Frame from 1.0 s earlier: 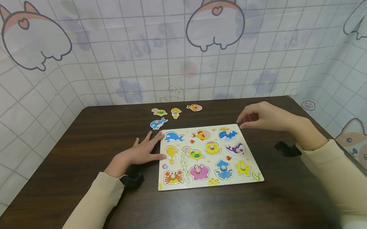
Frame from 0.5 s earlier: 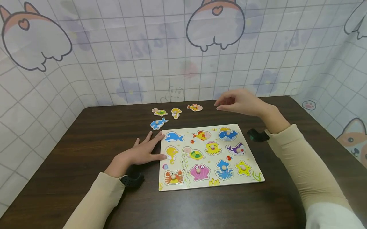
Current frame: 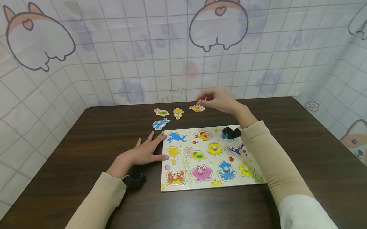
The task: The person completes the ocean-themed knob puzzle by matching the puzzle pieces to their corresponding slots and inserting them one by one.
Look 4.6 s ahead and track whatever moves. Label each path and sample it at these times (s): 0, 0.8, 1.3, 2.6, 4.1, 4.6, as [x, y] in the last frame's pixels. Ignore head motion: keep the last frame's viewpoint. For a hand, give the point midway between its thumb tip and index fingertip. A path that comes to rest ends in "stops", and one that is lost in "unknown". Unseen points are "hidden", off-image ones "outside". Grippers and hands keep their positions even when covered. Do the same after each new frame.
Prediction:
yellow seahorse puzzle piece: [178, 114] [178, 114] [177, 114] [177, 113] [179, 124] [179, 132]
right hand: [197, 104] [180, 110] [178, 113] [177, 113] [180, 125] [180, 133]

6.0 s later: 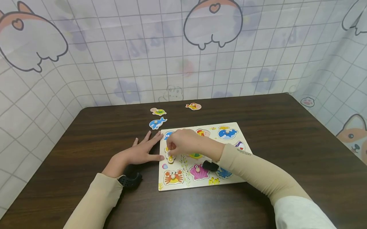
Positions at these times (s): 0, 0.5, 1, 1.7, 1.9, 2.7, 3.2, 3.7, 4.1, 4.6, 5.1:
right hand: [171, 152] [170, 153] [170, 153] [173, 149] [176, 142] [192, 109] [195, 106] [192, 105] [191, 104] [192, 107] [192, 107]

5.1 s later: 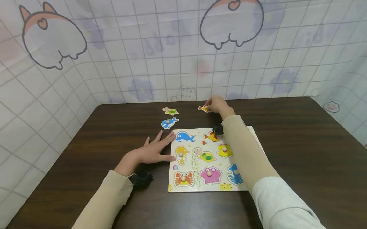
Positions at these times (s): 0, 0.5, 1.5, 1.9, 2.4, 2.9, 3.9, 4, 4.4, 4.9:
yellow and red fish puzzle piece: [206, 109] [206, 106] [210, 109] [213, 117] [215, 129] [214, 136] [214, 137] [214, 137] [214, 137] [217, 136]
right hand: [205, 108] [205, 105] [208, 109] [212, 116] [212, 127] [211, 133] [211, 135] [211, 136] [211, 135] [213, 124]

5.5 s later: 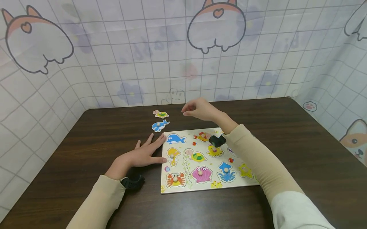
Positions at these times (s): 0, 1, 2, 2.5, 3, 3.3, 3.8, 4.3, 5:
blue dolphin puzzle piece: [160, 126] [160, 126] [157, 127] [157, 128] [157, 127] [162, 124] [169, 124] [174, 128] [176, 138]
right hand: [183, 114] [161, 121] [158, 125] [155, 126] [157, 124] [161, 122] [169, 123] [174, 128] [175, 137]

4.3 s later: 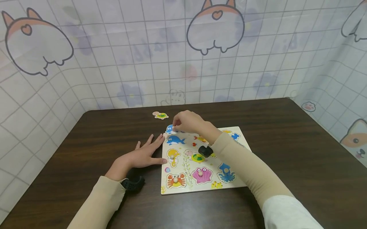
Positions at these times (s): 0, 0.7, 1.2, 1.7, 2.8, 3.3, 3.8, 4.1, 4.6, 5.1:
blue dolphin puzzle piece: [174, 129] [175, 139] stops
right hand: [174, 129] [174, 138] [174, 138] [174, 138] [174, 133] [172, 122] [169, 118] [166, 115] [162, 113] [162, 117]

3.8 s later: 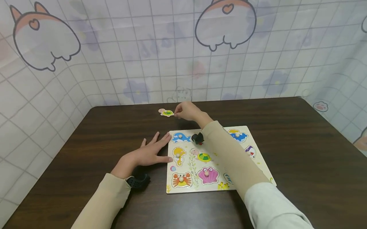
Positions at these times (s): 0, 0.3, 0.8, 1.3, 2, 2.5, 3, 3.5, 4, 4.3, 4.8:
green and pink turtle puzzle piece: [166, 113] [166, 113] [166, 113] [167, 113] [169, 116] [171, 117] [171, 117] [172, 115] [177, 115] [181, 118] [190, 124]
right hand: [175, 115] [172, 112] [168, 111] [168, 115] [176, 117] [170, 115] [170, 117] [172, 115] [176, 114] [180, 118] [190, 125]

